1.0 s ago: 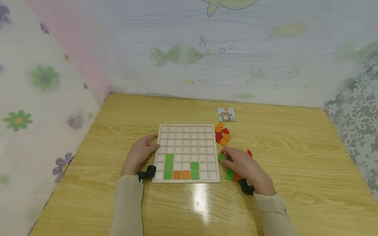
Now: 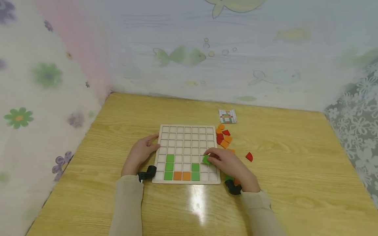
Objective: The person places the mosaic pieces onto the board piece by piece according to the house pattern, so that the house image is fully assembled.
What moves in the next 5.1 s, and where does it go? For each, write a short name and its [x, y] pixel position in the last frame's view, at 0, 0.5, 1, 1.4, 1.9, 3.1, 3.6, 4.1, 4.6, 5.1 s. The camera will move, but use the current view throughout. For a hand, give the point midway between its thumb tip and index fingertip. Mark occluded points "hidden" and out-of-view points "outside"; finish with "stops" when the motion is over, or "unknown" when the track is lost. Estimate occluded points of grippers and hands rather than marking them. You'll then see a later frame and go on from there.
green square tile: [207, 160] [205, 155] [202, 154] [199, 155] [198, 155] [201, 156] stops
right hand: [204, 158] [201, 153] [197, 153] [195, 156] [194, 157] [211, 147] [220, 145] [225, 147] [230, 161] [235, 174]

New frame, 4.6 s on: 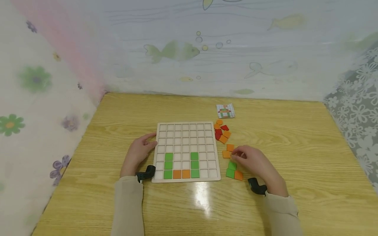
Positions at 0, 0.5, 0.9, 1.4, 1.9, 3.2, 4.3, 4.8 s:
wooden grid board: [185, 151] [185, 151] [185, 151] [185, 151] [187, 153] [195, 154] stops
orange square tile: [239, 175] [239, 175] [238, 175] [239, 174] [241, 173] [233, 157] [206, 144] [191, 144]
left hand: [155, 137] [155, 138] [155, 137] [155, 138] [157, 138] [167, 139] stops
right hand: [229, 157] [235, 170] [235, 176] [236, 174] [236, 173] [226, 158] [204, 145] [189, 144]

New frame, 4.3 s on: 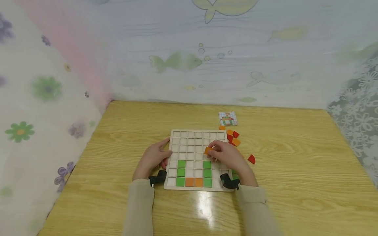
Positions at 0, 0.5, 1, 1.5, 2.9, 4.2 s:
orange square tile: [208, 151] [193, 151] [183, 155] stops
right hand: [206, 151] [191, 150] [182, 154] [181, 154] [184, 154] [222, 151]

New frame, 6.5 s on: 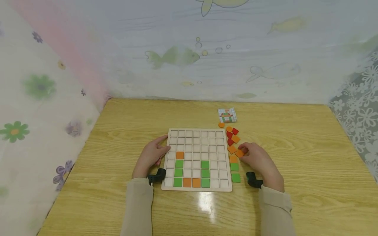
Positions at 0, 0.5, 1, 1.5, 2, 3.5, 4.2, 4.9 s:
orange square tile: [239, 153] [239, 153] [239, 148] [235, 147] [229, 150] [212, 150] [209, 148] [205, 148]
right hand: [237, 153] [237, 152] [237, 148] [234, 146] [227, 148] [211, 148] [208, 145] [203, 146]

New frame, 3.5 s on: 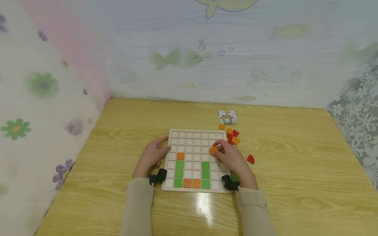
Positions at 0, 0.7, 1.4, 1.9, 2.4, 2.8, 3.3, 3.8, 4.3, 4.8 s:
orange square tile: [213, 151] [210, 149] [206, 149] [200, 150] [197, 150] [195, 151] [193, 154] [190, 156] stops
right hand: [212, 149] [209, 146] [204, 147] [199, 149] [196, 150] [194, 151] [191, 154] [190, 157] stops

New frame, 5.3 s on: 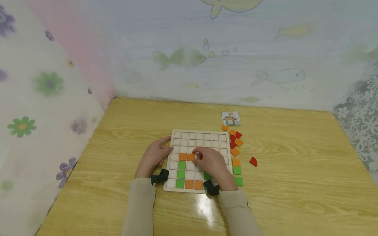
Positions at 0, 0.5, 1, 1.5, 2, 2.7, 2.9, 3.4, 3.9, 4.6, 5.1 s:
right hand: [191, 158] [191, 155] [197, 154] [208, 150] [215, 148] [224, 147] [227, 147] [231, 149] [233, 150] [232, 150] [232, 146]

